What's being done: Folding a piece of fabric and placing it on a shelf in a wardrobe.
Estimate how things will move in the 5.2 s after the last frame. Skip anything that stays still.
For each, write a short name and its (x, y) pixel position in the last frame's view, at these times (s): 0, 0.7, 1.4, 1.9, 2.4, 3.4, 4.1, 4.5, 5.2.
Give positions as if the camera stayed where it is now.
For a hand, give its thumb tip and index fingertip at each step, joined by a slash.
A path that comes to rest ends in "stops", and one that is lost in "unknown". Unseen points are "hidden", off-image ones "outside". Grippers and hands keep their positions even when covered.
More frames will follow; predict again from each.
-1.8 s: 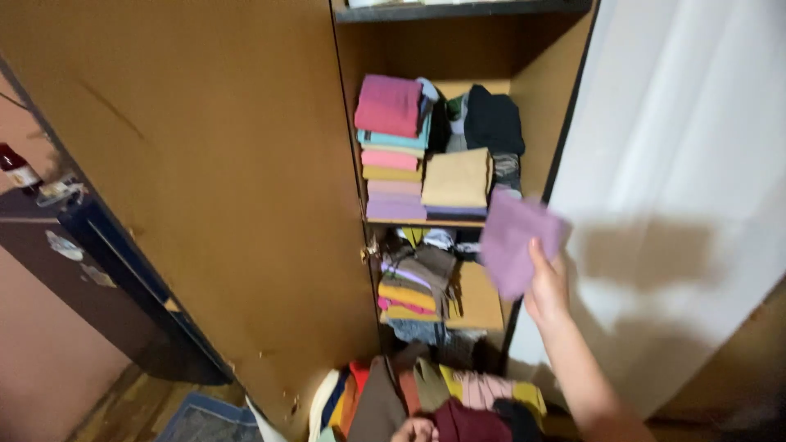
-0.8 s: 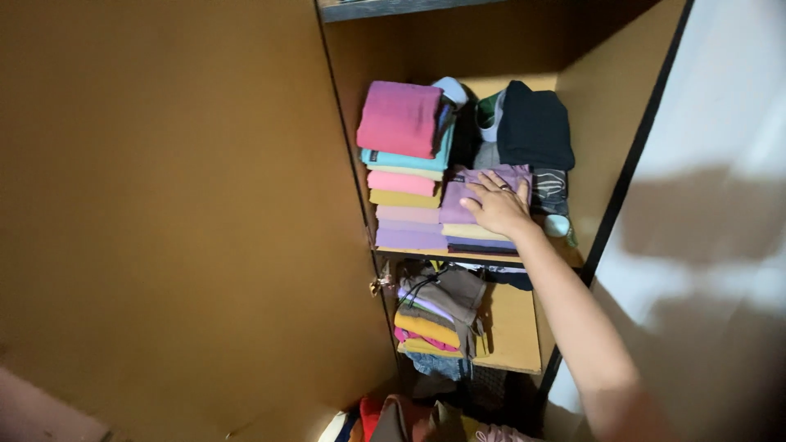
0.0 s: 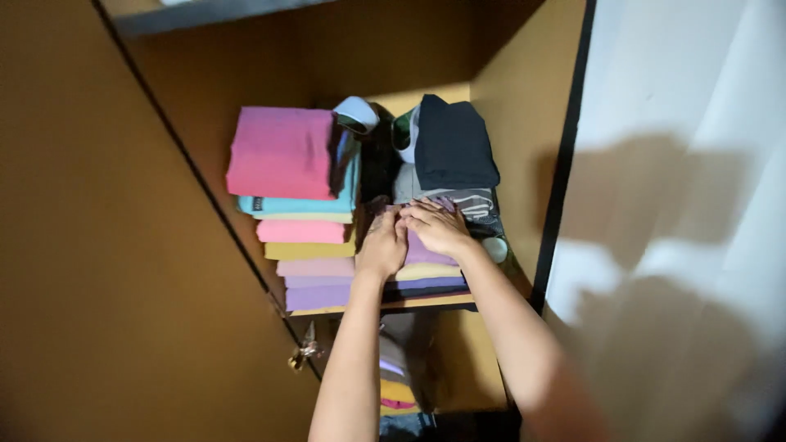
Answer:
folded mauve cloth: (418, 238) (427, 236) (427, 236) (426, 235) (421, 227) (419, 230) (416, 258) stops
left hand: (403, 217)/(402, 208) (405, 216)/(405, 207) (402, 216)/(403, 206) (401, 218)/(402, 204) (396, 221)/(397, 208) outside/(428, 412) outside outside outside
right hand: (406, 217)/(398, 214) (410, 211)/(405, 203) (414, 208)/(409, 205) (432, 208)/(424, 201) (432, 255)/(432, 229) (449, 256)/(457, 225) outside/(459, 403) outside outside

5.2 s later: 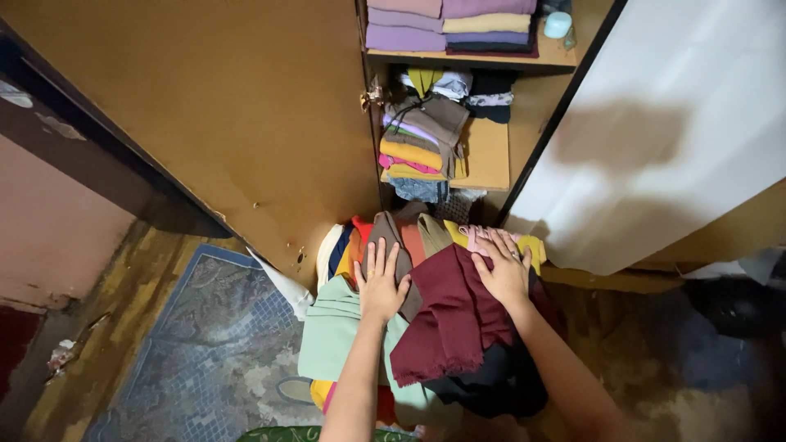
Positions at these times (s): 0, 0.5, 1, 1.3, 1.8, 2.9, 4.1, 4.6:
left hand: (409, 276)/(397, 243) (408, 276)/(397, 243) (408, 277)/(396, 243) (408, 277)/(396, 243) (407, 260)/(412, 250) (432, 247)/(421, 252) (427, 247)/(419, 247) (424, 249)/(417, 253)
right hand: (474, 255)/(477, 239) (474, 254)/(477, 239) (474, 255)/(478, 241) (475, 254)/(478, 239) (471, 255)/(475, 240) (454, 319)/(448, 283) (444, 282)/(453, 265) (444, 289)/(443, 278)

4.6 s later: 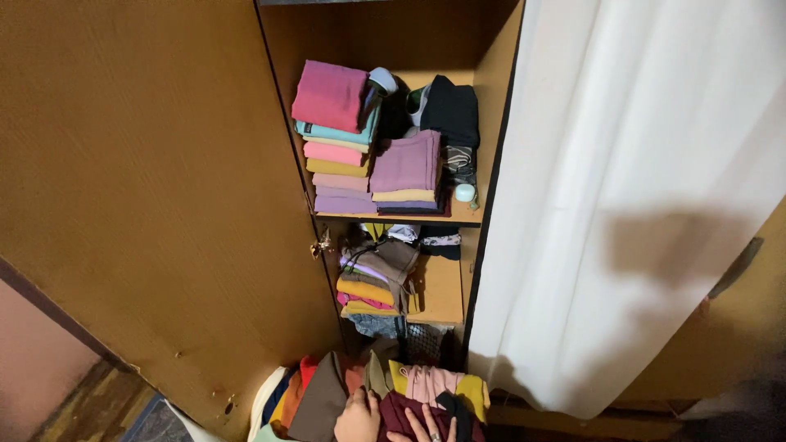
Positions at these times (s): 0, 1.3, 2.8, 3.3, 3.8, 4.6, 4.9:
right hand: (386, 439)/(385, 426) (389, 435)/(387, 425) outside/(386, 433) stops

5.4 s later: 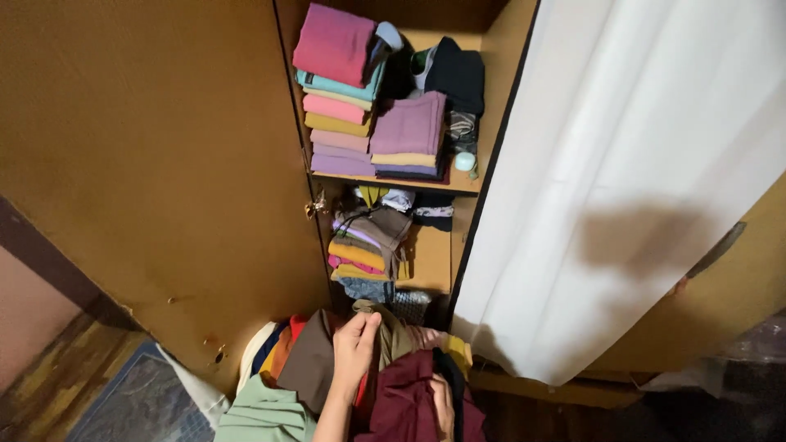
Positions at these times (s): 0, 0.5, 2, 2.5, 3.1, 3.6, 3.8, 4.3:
olive khaki cloth: (389, 334) (320, 341) (272, 415) (147, 338) (364, 317) (443, 263) (474, 245) (500, 276)
left hand: (375, 317)/(364, 339) (225, 255)/(240, 265) (214, 367)/(219, 356) (55, 241)/(50, 214) (355, 215)/(364, 205) (449, 170)/(454, 157) (453, 170)/(448, 152) (407, 221)/(401, 213)

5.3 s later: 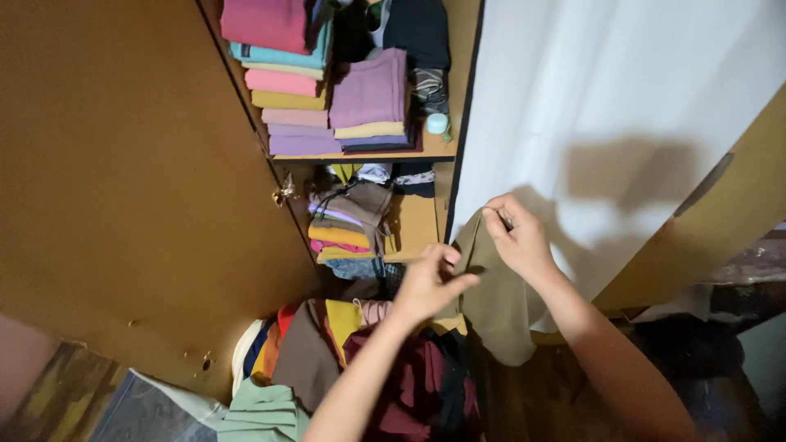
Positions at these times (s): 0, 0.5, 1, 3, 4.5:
olive khaki cloth: (495, 289) (493, 290) (497, 294) (500, 324) (446, 320)
left hand: (474, 276)/(459, 260) (397, 267)/(394, 261) (388, 253)/(385, 251) (225, 228)/(220, 229) (451, 257)/(454, 253)
right hand: (490, 212)/(487, 213) (510, 211)/(509, 210) (555, 216)/(556, 221) (775, 254)/(773, 251) (465, 260)/(458, 257)

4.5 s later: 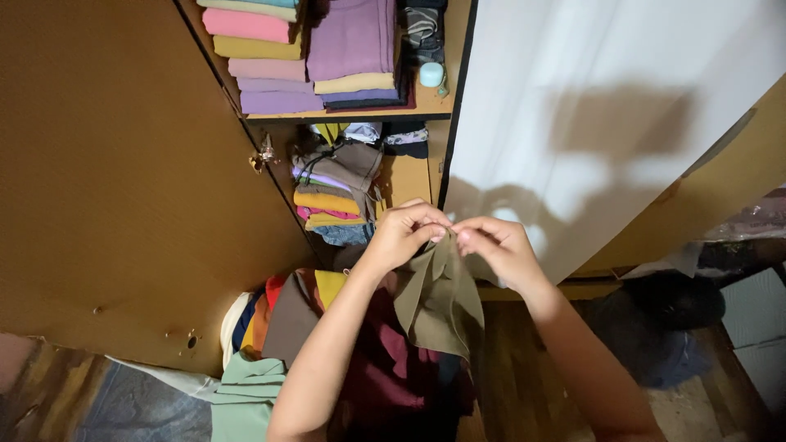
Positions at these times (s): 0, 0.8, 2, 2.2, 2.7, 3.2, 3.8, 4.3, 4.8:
olive khaki cloth: (442, 295) (455, 268) (545, 247) (531, 242) (472, 204) (437, 216) (427, 199) (379, 373) outside
left hand: (448, 229)/(450, 225) (447, 253)/(437, 208) (399, 176)/(406, 166) (366, 170)/(370, 166) (300, 129)/(307, 125) (283, 156)/(291, 148) (171, 103)/(176, 102) unknown
right hand: (462, 231)/(454, 227) (490, 175)/(483, 168) (779, 138)/(783, 132) (744, 160)/(746, 155) (692, 126)/(694, 130) (621, 147)/(626, 146) (691, 110)/(685, 109) unknown

